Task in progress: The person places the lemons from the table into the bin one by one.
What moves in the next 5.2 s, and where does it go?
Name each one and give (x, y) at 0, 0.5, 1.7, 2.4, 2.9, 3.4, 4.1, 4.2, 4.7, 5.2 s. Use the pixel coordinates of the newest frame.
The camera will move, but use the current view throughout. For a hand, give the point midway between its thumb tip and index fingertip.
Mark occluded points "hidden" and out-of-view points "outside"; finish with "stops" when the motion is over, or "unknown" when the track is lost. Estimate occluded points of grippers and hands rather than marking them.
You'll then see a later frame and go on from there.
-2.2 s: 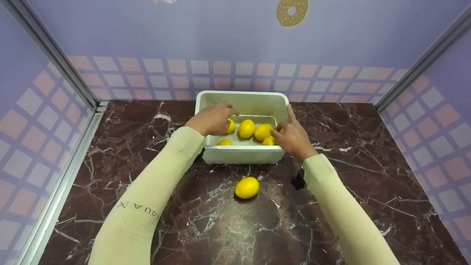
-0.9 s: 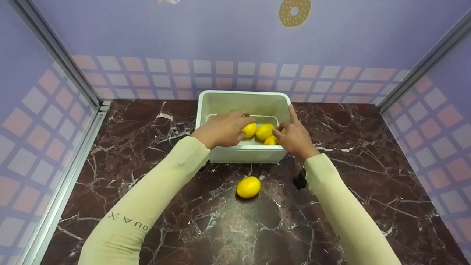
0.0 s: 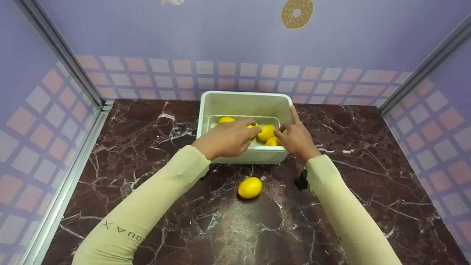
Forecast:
left hand: (254, 134) (254, 139) (260, 150) (262, 157) (262, 162) (264, 167) (264, 172) (264, 173) (263, 176) (261, 179)

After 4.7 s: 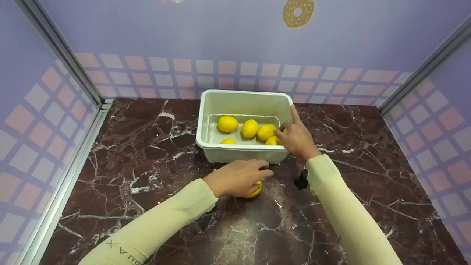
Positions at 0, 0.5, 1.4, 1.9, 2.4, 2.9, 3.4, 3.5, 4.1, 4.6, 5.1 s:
yellow lemon: (250, 187) (250, 187) (250, 187) (251, 187) (252, 187) (251, 188) (252, 187) (253, 187) (254, 182) (255, 178) (255, 175)
left hand: (263, 176) (261, 179) (258, 185) (257, 187) (256, 187) (256, 189) (256, 188) (257, 188) (259, 183) (259, 179) (259, 176)

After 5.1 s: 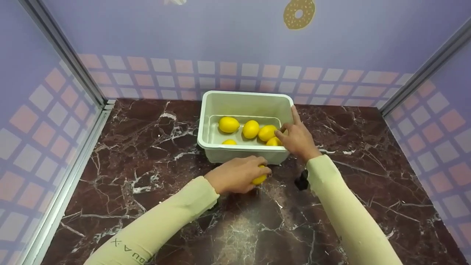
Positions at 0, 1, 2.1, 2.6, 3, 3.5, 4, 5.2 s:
yellow lemon: (255, 175) (256, 169) (258, 159) (259, 155) (258, 149) (258, 141) (258, 136) (255, 124)
left hand: (259, 176) (261, 170) (262, 161) (264, 156) (263, 150) (263, 143) (265, 136) (260, 123)

